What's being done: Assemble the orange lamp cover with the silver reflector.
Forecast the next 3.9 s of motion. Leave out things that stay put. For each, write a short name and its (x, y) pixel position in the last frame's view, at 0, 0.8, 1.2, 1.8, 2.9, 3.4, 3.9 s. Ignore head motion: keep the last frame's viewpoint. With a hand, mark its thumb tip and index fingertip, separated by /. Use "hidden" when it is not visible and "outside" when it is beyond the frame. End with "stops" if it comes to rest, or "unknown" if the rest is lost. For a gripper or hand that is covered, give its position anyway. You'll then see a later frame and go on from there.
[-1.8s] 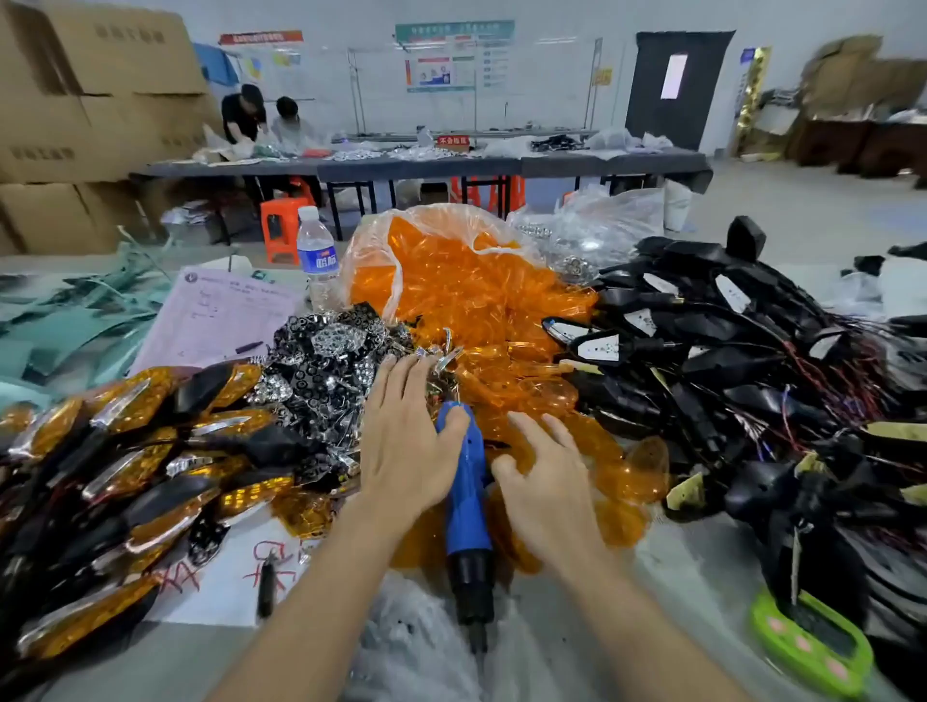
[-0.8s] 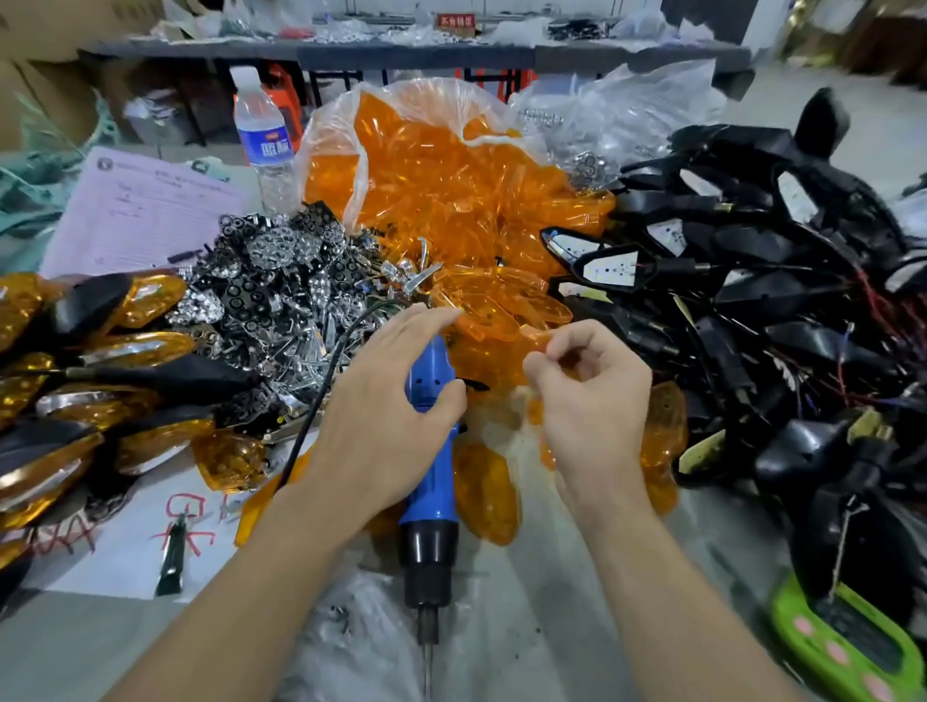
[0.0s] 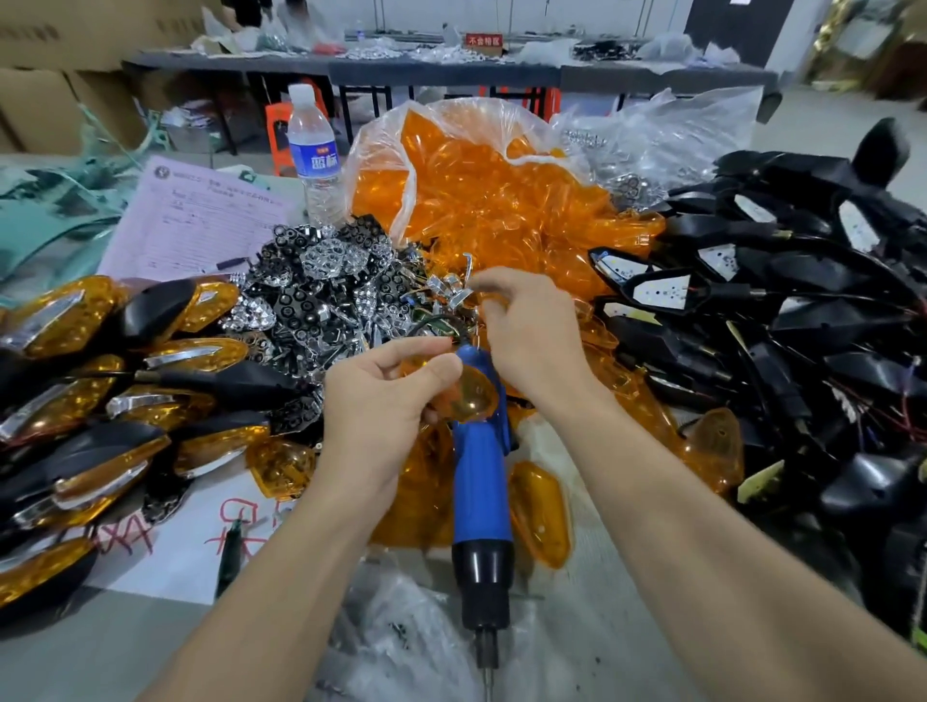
orange lamp cover: (461, 391) (463, 401) (491, 440) (467, 392) (490, 425) (484, 396) (482, 396)
chrome trim strip: hidden (523, 290) (571, 395) (494, 419) (506, 391) (550, 370) (507, 388)
left hand: (455, 361)/(458, 346) (464, 375)/(452, 335) (505, 410)/(515, 372) (475, 386)/(495, 360) (488, 389)/(489, 379) (465, 373)/(465, 343) (454, 382)/(484, 352)
right hand: (494, 296)/(466, 280) (522, 313)/(527, 305) (564, 395)/(555, 378) (508, 420)/(481, 378) (523, 401)/(519, 370) (556, 386)/(525, 372) (514, 406)/(515, 368)

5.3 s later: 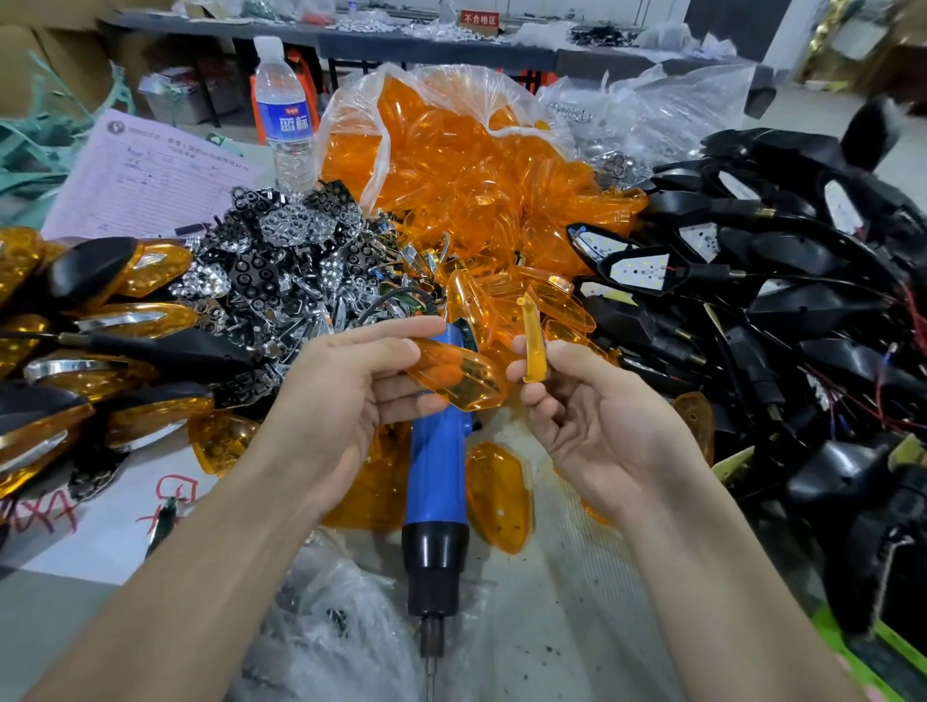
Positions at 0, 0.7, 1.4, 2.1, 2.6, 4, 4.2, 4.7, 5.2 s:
orange lamp cover: (456, 373) (443, 396) (437, 372) (441, 363) (433, 334) (444, 374) (452, 384) (462, 362) (446, 375)
chrome trim strip: (533, 339) (459, 375) (453, 370) (461, 374) (440, 338) (474, 378) (485, 386) (486, 376) (483, 376)
left hand: (408, 349)/(449, 329) (449, 361)/(453, 344) (428, 359)/(432, 332) (443, 362)/(438, 314) (465, 351)/(481, 342) (466, 399)/(476, 352) (475, 406)/(487, 359) (457, 378)/(483, 345) (477, 409)/(483, 371)
right hand: (541, 348)/(508, 349) (483, 380)/(471, 365) (467, 375)/(463, 350) (487, 373)/(460, 367) (475, 354)/(453, 345) (478, 383)/(486, 347) (481, 388)/(494, 361) (483, 379)/(502, 342) (477, 377)/(457, 362)

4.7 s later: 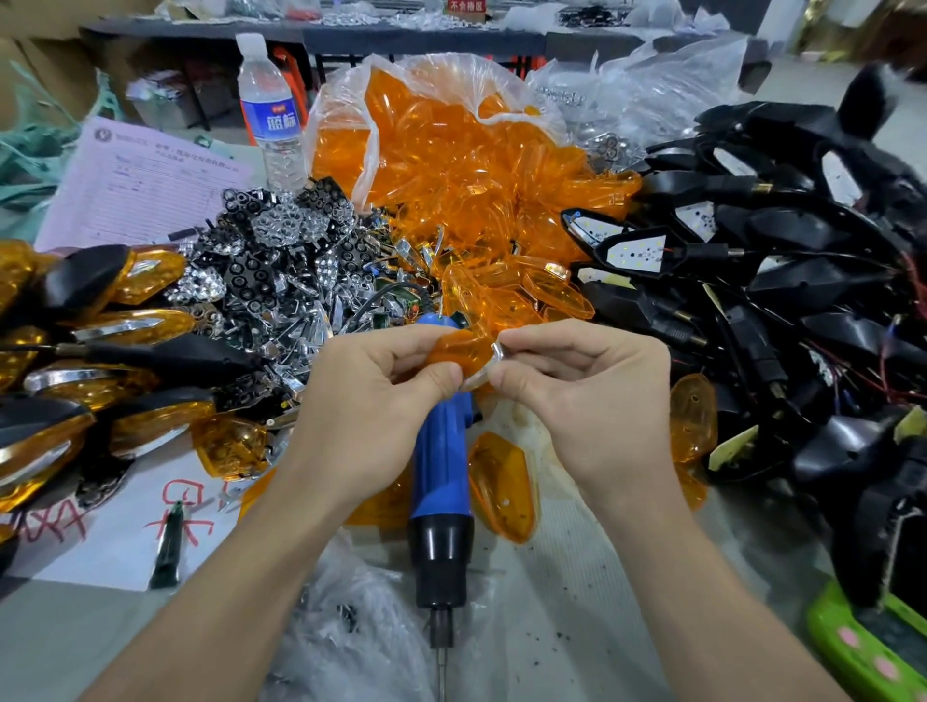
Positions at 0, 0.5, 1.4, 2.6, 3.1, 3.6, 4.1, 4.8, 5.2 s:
orange lamp cover: (461, 355) (445, 368) (452, 376) (452, 383) (448, 357) (447, 343) (441, 342) (328, 296) (336, 303)
chrome trim strip: (485, 368) (482, 368) (497, 372) (480, 367) (475, 336) (496, 346) (476, 413) hidden hidden
left hand: (457, 371)/(481, 336) (477, 401)/(482, 362) (483, 397)/(496, 331) (497, 380)/(506, 367) (471, 363)/(468, 284) (455, 349)/(468, 321) (441, 359)/(448, 293) (321, 323)/(317, 277) (329, 331)/(327, 284)
right hand: (483, 370)/(500, 333) (477, 369)/(455, 355) (472, 384)/(468, 383) (488, 353)/(439, 350) (475, 358)/(471, 312) (488, 356)/(491, 323) (484, 365)/(474, 364) (424, 268)/(412, 278) (389, 299)/(419, 291)

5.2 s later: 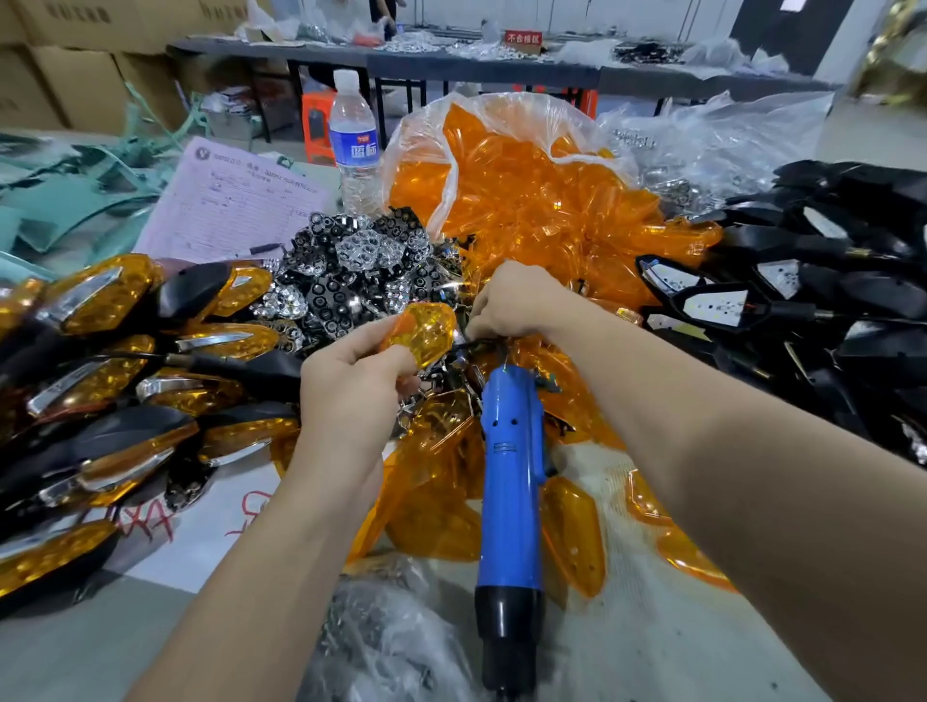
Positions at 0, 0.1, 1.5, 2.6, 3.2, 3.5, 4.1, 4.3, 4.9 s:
orange lamp cover: (420, 334) (418, 335) (557, 428) (528, 424) (532, 423) (528, 420) (541, 411) (516, 397) (547, 386)
chrome trim strip: hidden hidden (606, 382) (552, 419) (556, 421) (545, 417) (561, 411) (548, 422) (568, 429)
left hand: (410, 360)/(415, 316) (410, 361)/(413, 316) (550, 422)/(568, 368) (515, 390)/(517, 372) (539, 422)/(525, 376) (523, 418)/(506, 381) (543, 406)/(535, 370) (534, 414)/(521, 372) (563, 412)/(556, 373)
right hand: (457, 328)/(483, 321) (445, 319)/(484, 322) (634, 408)/(609, 377) (570, 431)/(571, 401) (580, 428)/(580, 400) (574, 426)/(573, 397) (572, 427)/(575, 398) (557, 433)/(559, 405) (581, 427)/(581, 405)

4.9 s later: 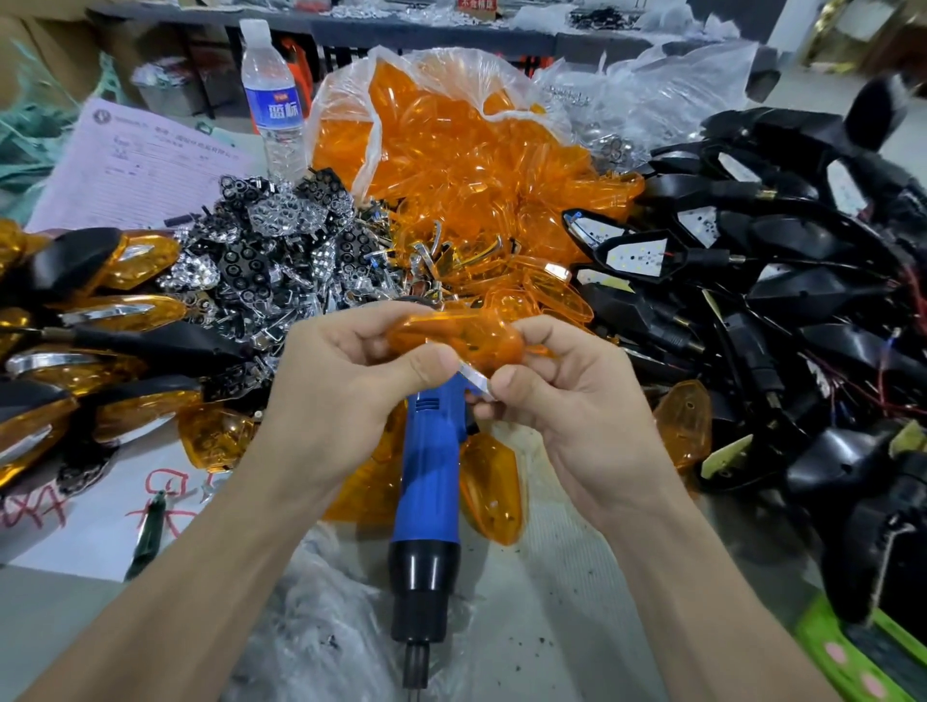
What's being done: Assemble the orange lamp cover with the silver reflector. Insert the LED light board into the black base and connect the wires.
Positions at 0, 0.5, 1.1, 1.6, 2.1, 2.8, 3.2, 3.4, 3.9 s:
orange lamp cover: (456, 339) (448, 344) (450, 365) (463, 358) (479, 359) (571, 544) stops
chrome trim strip: (475, 379) (481, 351) (478, 357) (491, 365) (509, 379) hidden hidden hidden hidden
black lamp base with LED board and wire: (731, 460) (731, 460) (731, 460) (731, 460) (731, 460) (731, 460) (715, 455) (730, 411) (561, 327)
left hand: (463, 360)/(457, 321) (452, 343)/(455, 341) (449, 355)/(459, 359) (460, 366)/(477, 344) (489, 379)/(481, 324) (582, 444)/(601, 427) (615, 448)/(639, 437) (618, 462)/(643, 453) (565, 293)/(577, 294)
right hand: (489, 377)/(485, 354) (495, 375)/(508, 331) (492, 387)/(500, 354) (527, 345)/(483, 341) (503, 400)/(496, 371) (664, 506)/(664, 475) (748, 453)/(726, 435) (723, 434)/(733, 425) (592, 377)/(570, 315)

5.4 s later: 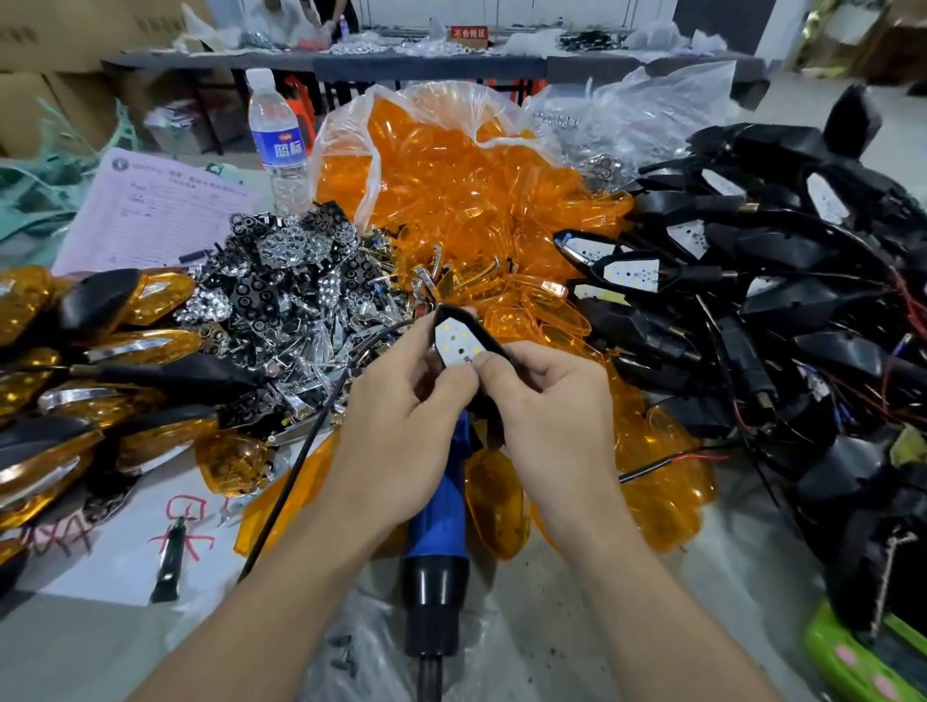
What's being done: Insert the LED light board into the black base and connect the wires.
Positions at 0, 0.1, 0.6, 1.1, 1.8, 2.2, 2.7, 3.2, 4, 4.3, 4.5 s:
black lamp base with LED board and wire: (466, 352) (456, 355) (428, 351) (286, 334) (283, 336) (298, 336) (312, 346) (416, 357) (440, 358) (441, 370) (447, 386)
silver reflector with holes: hidden hidden hidden hidden hidden hidden (288, 238) (417, 323) (482, 359) (459, 374) (454, 376)
left hand: (467, 361)/(490, 335) (458, 345)/(475, 354) (432, 343)/(459, 340) (267, 319)/(283, 291) (273, 326)/(285, 300) (285, 322)/(293, 301) (301, 333)/(306, 313) (420, 346)/(442, 344) (444, 345)/(465, 318) (446, 349)/(469, 330) (451, 347)/(476, 331)
right hand: (480, 353)/(461, 359) (473, 358)/(451, 364) (455, 351)/(431, 369) (394, 297)/(362, 290) (372, 303)/(359, 311) (330, 262)/(311, 224) (336, 256)/(284, 250) (477, 384)/(419, 356) (490, 388)/(494, 357) (479, 396)/(477, 382) (471, 401)/(469, 383)

